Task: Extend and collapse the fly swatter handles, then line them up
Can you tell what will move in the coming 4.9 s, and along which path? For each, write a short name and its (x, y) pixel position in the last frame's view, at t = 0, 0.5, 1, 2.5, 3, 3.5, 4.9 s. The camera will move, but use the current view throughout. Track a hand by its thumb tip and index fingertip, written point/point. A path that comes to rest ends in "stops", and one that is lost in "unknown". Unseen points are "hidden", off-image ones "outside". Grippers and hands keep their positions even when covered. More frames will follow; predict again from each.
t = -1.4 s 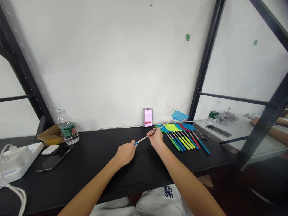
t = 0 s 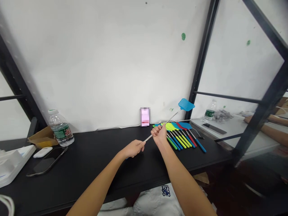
blue telescopic fly swatter: (164, 125) (174, 125) (158, 125) (158, 131) (150, 134) (142, 136) (137, 142)
blue swatter handle grip: (131, 153) (127, 146) (123, 140) (116, 145) stops
left hand: (147, 142)/(142, 151) (133, 145)/(129, 151) (130, 138)/(128, 140) (134, 144)/(132, 149) (137, 144)/(135, 149) (137, 145)/(135, 150) (137, 145)/(131, 151)
right hand: (167, 123)/(161, 129) (172, 125)/(166, 131) (157, 124)/(152, 129) unknown

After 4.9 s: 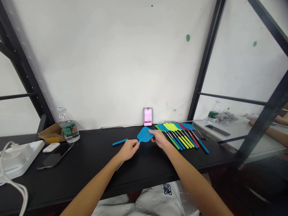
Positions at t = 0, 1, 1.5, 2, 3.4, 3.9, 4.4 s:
blue telescopic fly swatter: (140, 140) (142, 139) (143, 138) (144, 137) (145, 134) (142, 139) (141, 139)
left hand: (140, 143)/(134, 149) (143, 141)/(139, 146) (144, 141)/(140, 146) (144, 140)/(141, 146) (139, 137)/(138, 141) (140, 141)/(138, 144) (140, 142)/(138, 145)
right hand: (148, 130)/(151, 134) (152, 127)/(153, 131) (152, 125)/(155, 130) (152, 124)/(153, 129) (144, 135)/(147, 140) (144, 138)/(149, 142) (147, 137)/(150, 138)

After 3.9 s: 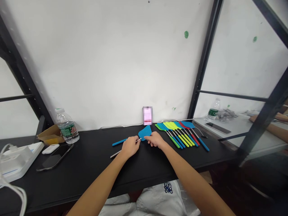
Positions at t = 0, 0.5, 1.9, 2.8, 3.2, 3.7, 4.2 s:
blue telescopic fly swatter: (141, 138) (140, 139) (143, 134) (142, 131) (137, 124) (124, 122) (130, 124)
left hand: (139, 141)/(138, 144) (139, 141)/(138, 144) (139, 137)/(138, 142) (138, 135)/(139, 139) (135, 130)/(137, 134) (125, 129)/(127, 134) (129, 130)/(131, 133)
right hand: (143, 138)/(148, 141) (146, 136)/(150, 137) (146, 132)/(146, 133) (146, 129)/(146, 135) (140, 119)/(141, 128) (123, 121)/(127, 128) (128, 125)/(131, 131)

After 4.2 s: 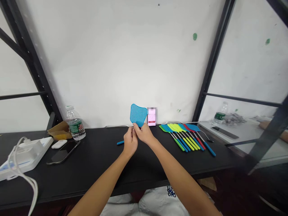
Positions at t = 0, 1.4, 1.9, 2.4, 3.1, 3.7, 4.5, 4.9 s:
blue telescopic fly swatter: (136, 124) (161, 128) (161, 127) (161, 127) (159, 127) (144, 124) stops
blue swatter handle grip: (122, 143) (142, 140) (141, 140) (141, 140) (144, 140) (143, 142) hidden hidden
left hand: (135, 130)/(137, 133) (145, 139)/(144, 141) (144, 140)/(143, 141) (144, 140)/(143, 141) (149, 139)/(147, 142) (151, 139)/(145, 144) (149, 142)/(146, 144) (149, 142)/(147, 143)
right hand: (135, 124)/(137, 131) (164, 123)/(165, 129) unknown

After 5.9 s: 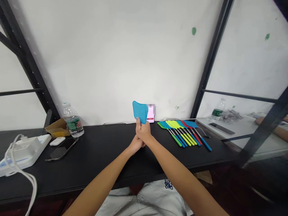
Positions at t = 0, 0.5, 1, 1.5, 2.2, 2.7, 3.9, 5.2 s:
blue telescopic fly swatter: (140, 122) (147, 125) (142, 128) (145, 126) (151, 125) (152, 123) (148, 129) (145, 129)
blue swatter handle grip: hidden (140, 148) (133, 153) (134, 152) (135, 153) hidden (121, 135) (124, 134)
left hand: (147, 138)/(146, 140) (148, 133)/(145, 140) (144, 129)/(143, 135) (146, 130)/(144, 135) (149, 133)/(146, 138) (140, 135)/(137, 139) (123, 136)/(119, 138) (128, 135)/(124, 137)
right hand: (137, 119)/(136, 125) (148, 119)/(148, 125) (140, 124)/(143, 128) (144, 122)/(148, 126) (152, 117)/(156, 121) unknown

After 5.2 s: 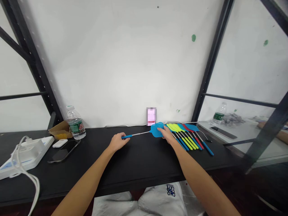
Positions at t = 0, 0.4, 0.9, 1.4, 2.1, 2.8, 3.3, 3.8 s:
blue swatter handle grip: (125, 137) (130, 138) (129, 140) (130, 141) (130, 141) (130, 141) (130, 141) (132, 142)
bunch of colorful fly swatters: (186, 136) (186, 136) (186, 136) (185, 136) (180, 135) stops
left hand: (129, 138)/(126, 140) (133, 140)/(130, 143) (131, 141)/(128, 145) (132, 142)/(128, 145) (132, 142)/(128, 146) (132, 142)/(128, 145) (132, 142)/(128, 146) (133, 142)/(129, 143)
right hand: (158, 128)/(158, 128) (154, 130)/(154, 129) (176, 127)/(176, 129) (188, 132)/(195, 133) (170, 137)/(181, 132) (172, 136)/(180, 133) (174, 134)/(181, 133) (158, 136)/(159, 135)

